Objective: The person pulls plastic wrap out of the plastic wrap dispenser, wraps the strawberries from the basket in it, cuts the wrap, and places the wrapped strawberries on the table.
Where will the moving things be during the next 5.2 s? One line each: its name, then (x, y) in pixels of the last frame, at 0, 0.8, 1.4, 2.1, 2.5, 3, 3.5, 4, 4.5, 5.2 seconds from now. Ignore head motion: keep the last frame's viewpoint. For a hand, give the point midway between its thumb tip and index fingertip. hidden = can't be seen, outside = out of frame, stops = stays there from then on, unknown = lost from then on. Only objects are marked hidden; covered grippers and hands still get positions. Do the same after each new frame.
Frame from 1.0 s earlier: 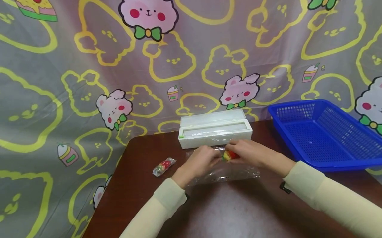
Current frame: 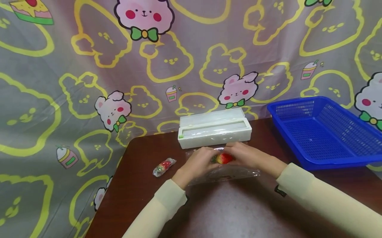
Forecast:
clear plastic wrap sheet: (223, 167) (223, 167) (223, 167) (218, 162) (218, 160) (219, 159) stops
left hand: (222, 161) (217, 165) (210, 161) (187, 183) (187, 180) (188, 176) (189, 177) (189, 170) (189, 165) (190, 167)
right hand: (222, 160) (220, 164) (229, 162) (257, 173) (254, 170) (253, 168) (254, 168) (252, 162) stops

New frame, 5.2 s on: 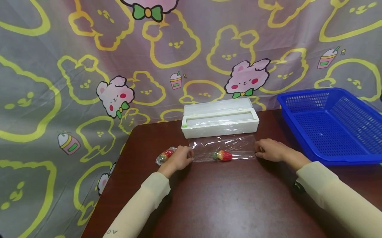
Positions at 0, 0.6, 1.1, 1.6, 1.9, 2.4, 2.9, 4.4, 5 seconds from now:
red strawberry with green leaves: (224, 156) (224, 156) (224, 156) (224, 156) (223, 156) (224, 155) (224, 154) (223, 147) (223, 145)
left hand: (193, 158) (199, 155) (205, 159) (198, 159) (194, 160) (195, 162) (194, 159) (194, 148) (193, 145)
right hand: (257, 155) (252, 150) (246, 155) (254, 153) (259, 154) (257, 159) (256, 156) (253, 145) (252, 142)

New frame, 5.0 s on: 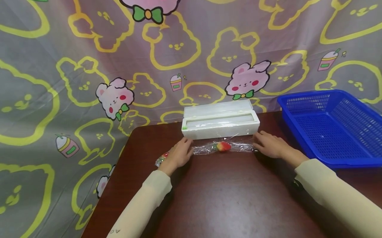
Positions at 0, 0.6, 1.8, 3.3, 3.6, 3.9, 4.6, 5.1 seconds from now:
left hand: (194, 147) (194, 152) (211, 154) (189, 128) stops
right hand: (253, 145) (256, 150) (239, 153) (189, 128) (186, 131) (182, 133) (198, 130) (225, 130)

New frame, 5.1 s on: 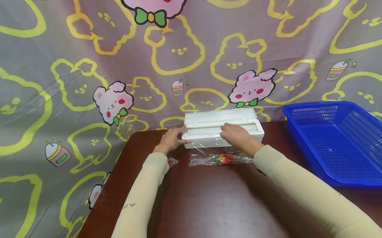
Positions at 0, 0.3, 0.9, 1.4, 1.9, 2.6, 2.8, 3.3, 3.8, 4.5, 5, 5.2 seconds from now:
red strawberry with green leaves: (225, 159) (225, 159) (225, 159) (225, 159) (225, 159) (225, 159) (225, 159) (225, 159) (225, 158) (227, 164) (229, 177) (231, 181)
clear plastic wrap sheet: (221, 157) (221, 157) (221, 157) (221, 157) (221, 157) (221, 157) (221, 157) (225, 157) (226, 157) (227, 159) (229, 168) (230, 173)
left hand: (189, 135) (189, 135) (189, 135) (189, 135) (189, 135) (189, 136) (188, 133) (194, 153) (193, 164) (193, 167) (192, 181) (193, 184)
right hand: (228, 138) (245, 136) (258, 136) (263, 136) (260, 137) (257, 138) (255, 135) (259, 156) (256, 162) (263, 167) (268, 182) (271, 184)

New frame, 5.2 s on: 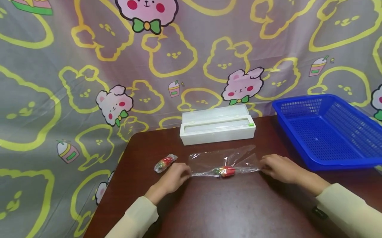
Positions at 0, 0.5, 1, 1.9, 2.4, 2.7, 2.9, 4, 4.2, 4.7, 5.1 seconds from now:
red strawberry with green leaves: (226, 172) (227, 171) (228, 171) (226, 167) (226, 167) (226, 166) (226, 167) (226, 168) (226, 167) (224, 160) (223, 158)
left hand: (191, 176) (191, 174) (192, 171) (197, 167) (206, 177) (203, 177) (199, 177) (193, 175) (193, 173) (193, 161) (193, 162)
right hand: (261, 171) (263, 170) (263, 165) (250, 156) (242, 166) (252, 166) (256, 166) (254, 168) (254, 168) (252, 159) (250, 156)

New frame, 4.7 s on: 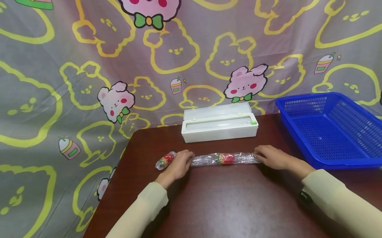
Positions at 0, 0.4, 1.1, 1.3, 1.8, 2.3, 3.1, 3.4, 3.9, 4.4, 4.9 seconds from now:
clear plastic wrap sheet: (225, 159) (223, 157) (223, 156) (224, 157) (224, 156) (221, 157) (216, 157) (217, 158) (219, 157) (218, 155) (217, 153)
left hand: (194, 159) (194, 160) (208, 159) (208, 162) (195, 163) (196, 159) (210, 157) (212, 157) (216, 156) (220, 156) (222, 149)
right hand: (254, 158) (252, 155) (238, 156) (238, 159) (252, 157) (241, 152) (224, 160) (225, 160) (223, 160) stops

